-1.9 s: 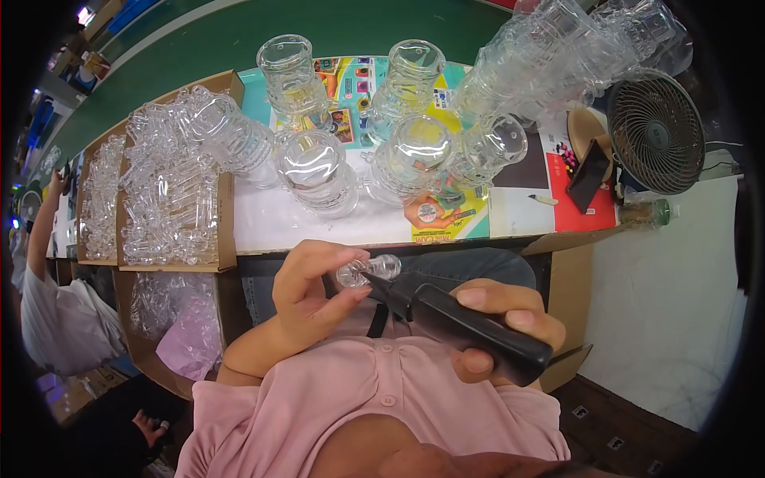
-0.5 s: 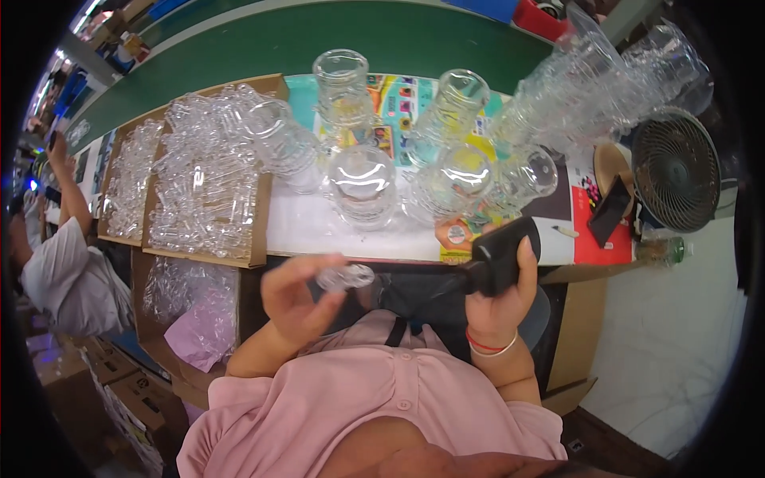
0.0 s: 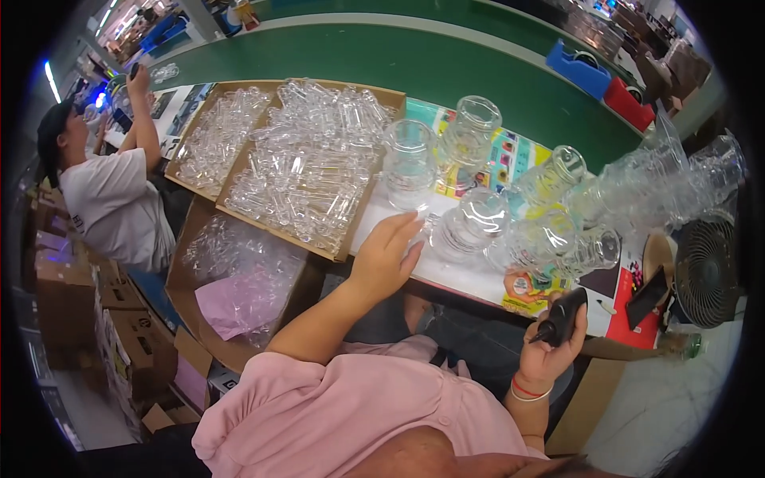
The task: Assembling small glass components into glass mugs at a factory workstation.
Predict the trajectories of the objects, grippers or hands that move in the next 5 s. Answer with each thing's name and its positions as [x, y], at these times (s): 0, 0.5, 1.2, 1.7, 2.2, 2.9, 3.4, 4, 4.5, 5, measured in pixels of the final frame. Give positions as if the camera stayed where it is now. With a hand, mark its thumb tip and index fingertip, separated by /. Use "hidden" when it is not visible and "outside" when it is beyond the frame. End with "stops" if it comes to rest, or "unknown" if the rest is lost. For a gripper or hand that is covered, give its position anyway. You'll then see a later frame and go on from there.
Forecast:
black glue bottle: [561, 318] [558, 317] [574, 335] [559, 360] [547, 371] [555, 360] [530, 382] [526, 387] [535, 378] [595, 292]
small clear glass handle: [418, 223] [411, 238] stops
small clear glass handle: hidden hidden [470, 320] [493, 313] [495, 311] [486, 306] [487, 318] [487, 324] [490, 289] [495, 306]
left hand: [417, 248]/[417, 217] [342, 205]/[330, 185] [437, 330]/[447, 310] [460, 329]/[470, 301] [463, 330]/[466, 301] [459, 325]/[469, 304] [460, 331]/[471, 299] [459, 333]/[472, 300] [457, 313]/[474, 301] [472, 319]/[477, 315]
right hand: [585, 310]/[571, 292] [584, 308]/[569, 289] [609, 331]/[595, 300] [570, 389]/[594, 338] [530, 400]/[579, 365] [540, 377]/[586, 347] [500, 402]/[555, 394] [512, 402]/[547, 401] [506, 401]/[561, 387] [595, 289]/[590, 278]

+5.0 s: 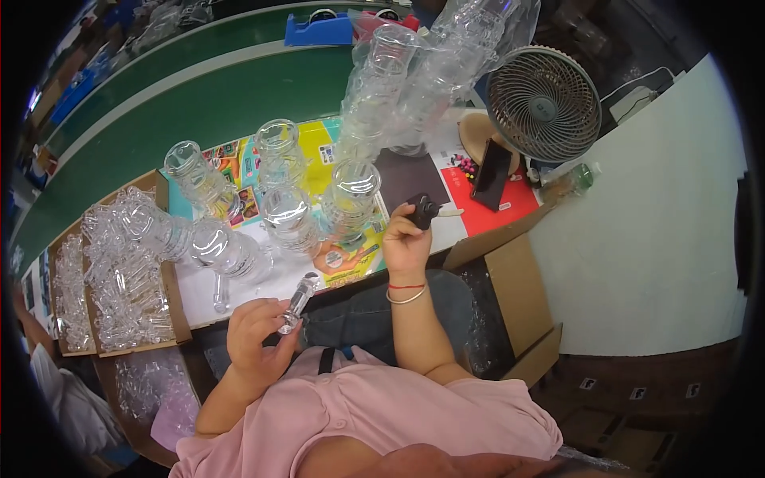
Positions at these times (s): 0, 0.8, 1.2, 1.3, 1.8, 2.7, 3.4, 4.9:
small clear glass handle: [221, 289] [221, 289] [221, 289] [221, 289] [221, 289] [221, 289] [221, 289] [260, 282]
small clear glass handle: [299, 302] [314, 320] [333, 306] [331, 308] [337, 305] [319, 328] hidden hidden
clear glass mug: [229, 250] [229, 250] [229, 250] [229, 250] [236, 277] [257, 308] [307, 330] [193, 341]
left hand: [294, 324]/[279, 323] [308, 320]/[296, 300] [254, 301]/[196, 283] [253, 288]/[199, 256] [265, 291]/[213, 260] [292, 353]/[242, 293] [327, 377]/[294, 321] [190, 368]/[191, 322]
right hand: [423, 207]/[409, 203] [393, 276]/[361, 254] [345, 302]/[343, 262] [344, 296]/[340, 268] [348, 294]/[347, 265] [324, 334]/[326, 303] [308, 329]/[295, 303] [278, 298]/[274, 285]

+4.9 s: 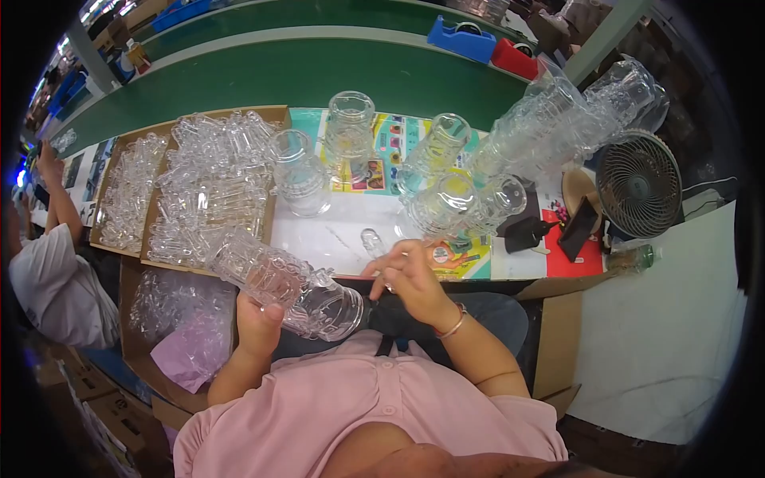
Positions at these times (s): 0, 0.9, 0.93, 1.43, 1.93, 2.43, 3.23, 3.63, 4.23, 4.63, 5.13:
small clear glass handle: [377, 251] [428, 283] [427, 284] [436, 324] [431, 314] [426, 303] [210, 92] [244, 89] [228, 97] hidden hidden
small clear glass handle: hidden hidden hidden hidden hidden hidden [156, 105] [206, 78] [192, 97] hidden hidden
clear glass mug: [285, 284] [364, 275] [363, 276] [385, 329] [410, 361] [372, 297] [176, 78] [222, 73] [204, 87] stops
left hand: [274, 310]/[278, 264] [359, 308]/[356, 259] [360, 308]/[356, 260] [383, 355]/[391, 282] [396, 379]/[407, 341] [380, 353]/[382, 266] [165, 110]/[171, 109] [211, 76]/[212, 85] [140, 176]/[132, 182] [125, 188]/[121, 187] [139, 190]/[143, 172]
right hand: [386, 272]/[386, 258] [435, 298]/[437, 263] [434, 300]/[439, 265] [498, 298]/[440, 247] [441, 341]/[400, 322] [414, 331]/[408, 280] [361, 292]/[353, 271] [363, 289]/[353, 273] [366, 286]/[358, 271] [384, 309]/[379, 294] [530, 267]/[561, 256]

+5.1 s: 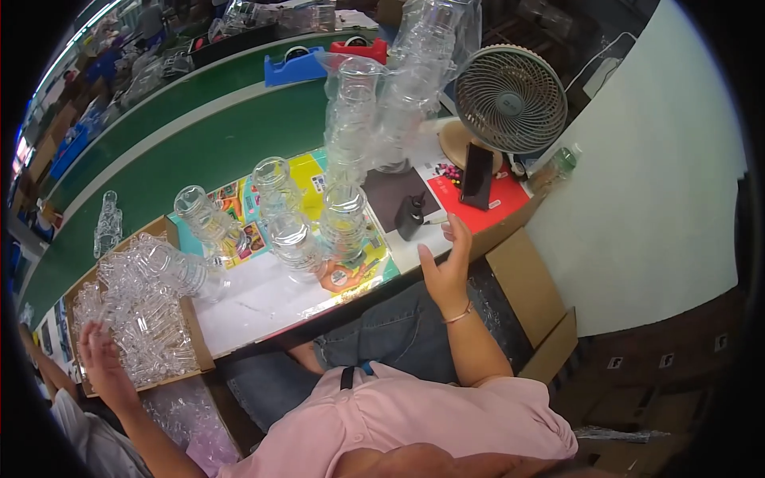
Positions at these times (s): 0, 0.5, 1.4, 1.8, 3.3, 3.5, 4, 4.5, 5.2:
black glue bottle: [410, 216] [407, 213] [359, 321] [383, 302] [407, 283] [376, 300] [366, 315] [365, 312] [365, 331]
left hand: [93, 337]/[90, 322] [271, 319]/[269, 298] [302, 318]/[289, 294] [298, 318]/[285, 294] [311, 332]/[283, 296] [310, 335]/[291, 305] [311, 339]/[294, 308] [307, 339]/[292, 309] [308, 334]/[298, 308]
right hand: [428, 245]/[453, 218] [398, 225]/[415, 208] [369, 343]/[362, 307] [395, 326]/[364, 294] [468, 283]/[426, 233] [414, 304]/[397, 252] [385, 327]/[387, 275] [381, 321]/[383, 273] [378, 352]/[386, 307]

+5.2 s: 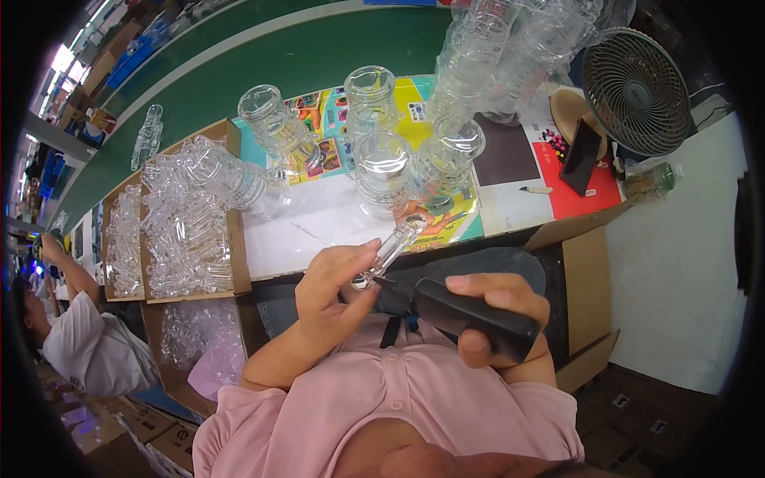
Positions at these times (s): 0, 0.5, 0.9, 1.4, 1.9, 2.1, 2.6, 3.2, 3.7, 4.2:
black glue bottle: [465, 315] [464, 332] [448, 344] [433, 344] [470, 218] [485, 219] [489, 222] [491, 224] stops
small clear glass handle: [390, 251] [399, 287] [395, 280] [374, 256] [350, 254] [327, 205] [341, 201] stops
small clear glass handle: hidden hidden hidden hidden hidden hidden hidden hidden [170, 190] [212, 236]
left hand: [372, 283]/[372, 252] [375, 303]/[365, 266] [376, 301]/[363, 269] [360, 286]/[348, 266] [348, 268]/[333, 244] [330, 212]/[302, 178] [272, 234]/[261, 215] [208, 223]/[198, 215] [181, 188]/[167, 184] [214, 276]/[182, 261]
right hand: [461, 336]/[496, 291] [453, 362]/[502, 330] [444, 360]/[480, 348] [433, 361]/[463, 352] [499, 189]/[475, 178] [508, 199]/[484, 187] [510, 200]/[482, 195] unknown

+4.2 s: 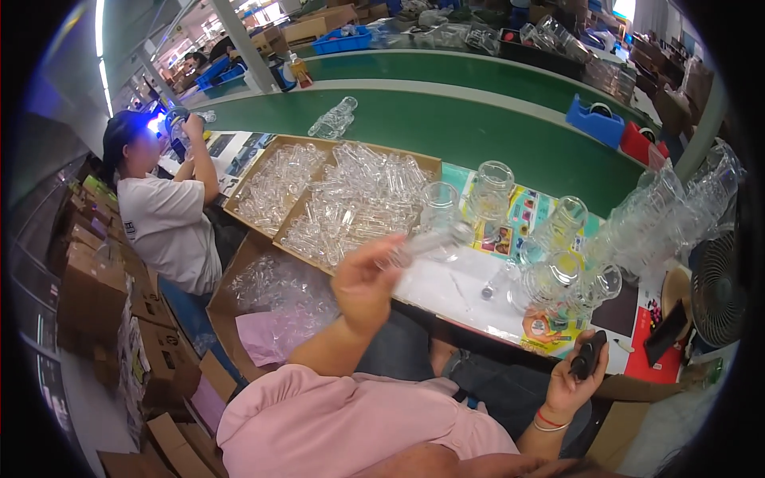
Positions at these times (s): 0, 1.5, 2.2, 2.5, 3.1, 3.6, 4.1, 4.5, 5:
black glue bottle: [587, 356] [553, 386] [562, 377] [535, 396] [544, 391] [521, 404] [572, 339] [628, 326] [633, 316]
small clear glass handle: [424, 245] [518, 334] [506, 330] [498, 330] [488, 342] [498, 330] [497, 329] [489, 324] [485, 315]
left hand: [402, 272]/[386, 245] [486, 352]/[489, 327] [482, 343]/[491, 330] [478, 341]/[488, 323] [478, 352]/[487, 324] [476, 347]/[482, 326] [478, 342]/[483, 321] [498, 334]/[506, 308] [489, 323]/[500, 302]
right hand: [607, 345]/[593, 335] [543, 400]/[585, 377] [559, 393]/[593, 360] [513, 415]/[558, 394] [527, 408]/[571, 390] [502, 419]/[542, 418] [593, 334]/[581, 328] [624, 326]/[627, 313] [623, 319]/[623, 313]

